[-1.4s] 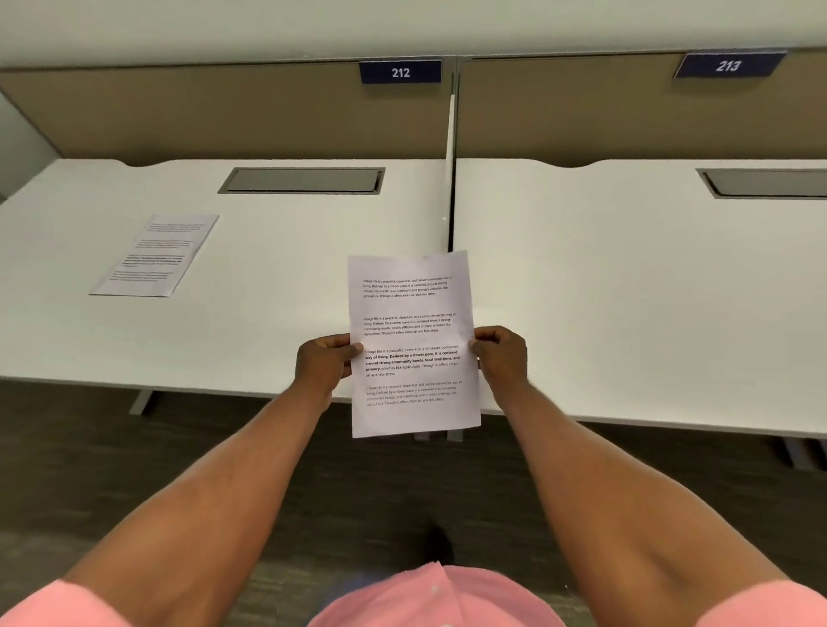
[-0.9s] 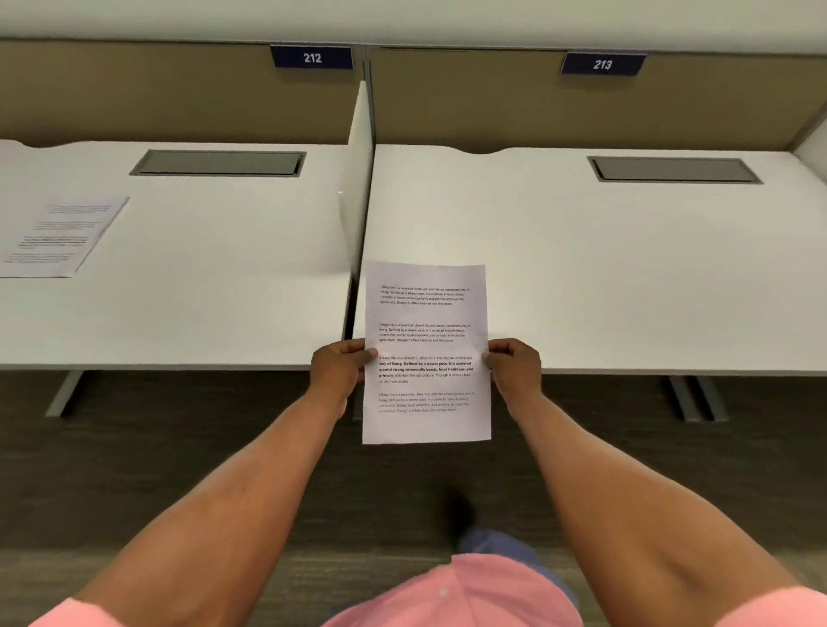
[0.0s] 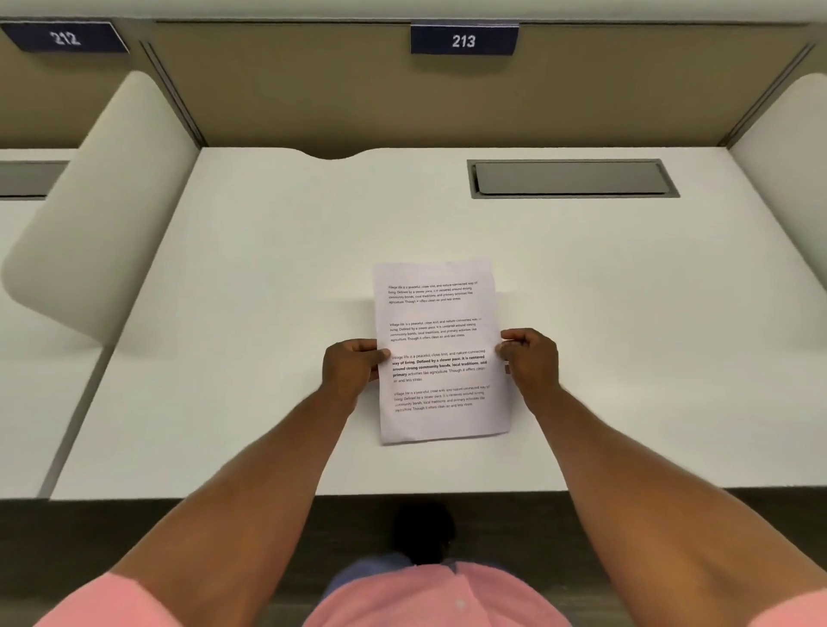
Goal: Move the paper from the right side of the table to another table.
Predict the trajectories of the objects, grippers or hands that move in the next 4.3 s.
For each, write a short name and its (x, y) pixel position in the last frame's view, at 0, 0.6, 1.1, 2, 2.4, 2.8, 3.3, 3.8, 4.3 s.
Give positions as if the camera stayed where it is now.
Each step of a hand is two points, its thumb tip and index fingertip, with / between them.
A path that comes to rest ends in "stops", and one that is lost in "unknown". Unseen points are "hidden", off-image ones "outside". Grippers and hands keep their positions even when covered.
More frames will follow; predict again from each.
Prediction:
printed white paper sheets: (441, 349) (476, 349) (473, 353) (472, 350) (472, 350) (472, 350) (472, 350) hidden hidden
left hand: (389, 358)/(385, 351) (433, 351)/(422, 343) (430, 356)/(411, 329) (435, 366)/(396, 331) (403, 402)/(357, 369) (314, 449)/(252, 427) (95, 540)/outside outside outside
right hand: (499, 355)/(499, 342) (538, 348)/(533, 334) (532, 356)/(536, 337) (500, 355)/(523, 311) (457, 382)/(469, 325) (368, 408)/(366, 344) (150, 484)/(137, 407) outside outside

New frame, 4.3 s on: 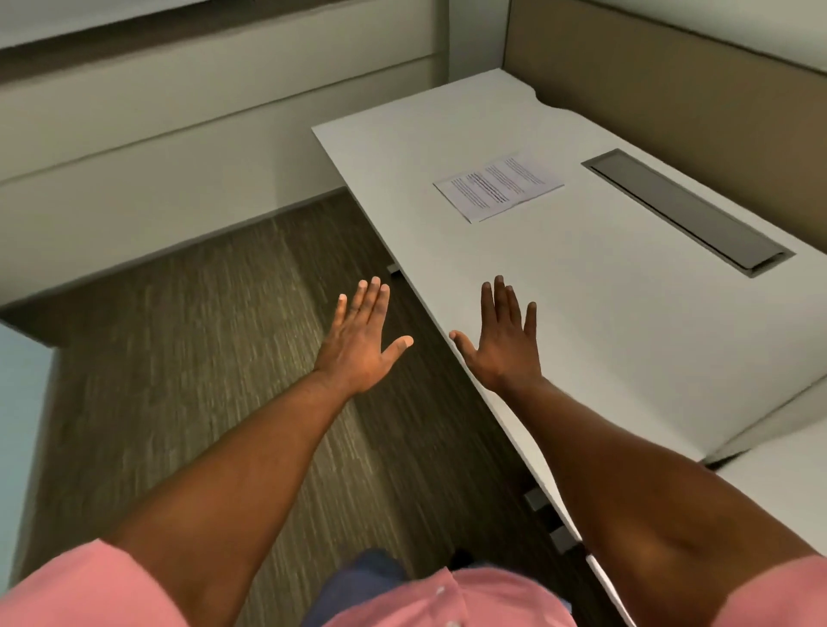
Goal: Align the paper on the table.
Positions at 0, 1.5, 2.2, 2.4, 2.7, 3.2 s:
printed white paper sheets: (498, 185) (496, 198) (515, 221) (517, 238) (510, 262) (508, 270)
left hand: (407, 336)/(380, 286) (461, 178)/(456, 169) (481, 181)/(481, 186) (487, 197)/(485, 202) (484, 222)/(480, 223) (482, 225)/(475, 222)
right hand: (455, 330)/(489, 285) (502, 194)/(528, 196) (511, 222)/(514, 219) (525, 234)/(521, 237) (530, 263)/(523, 268) (527, 278)/(525, 285)

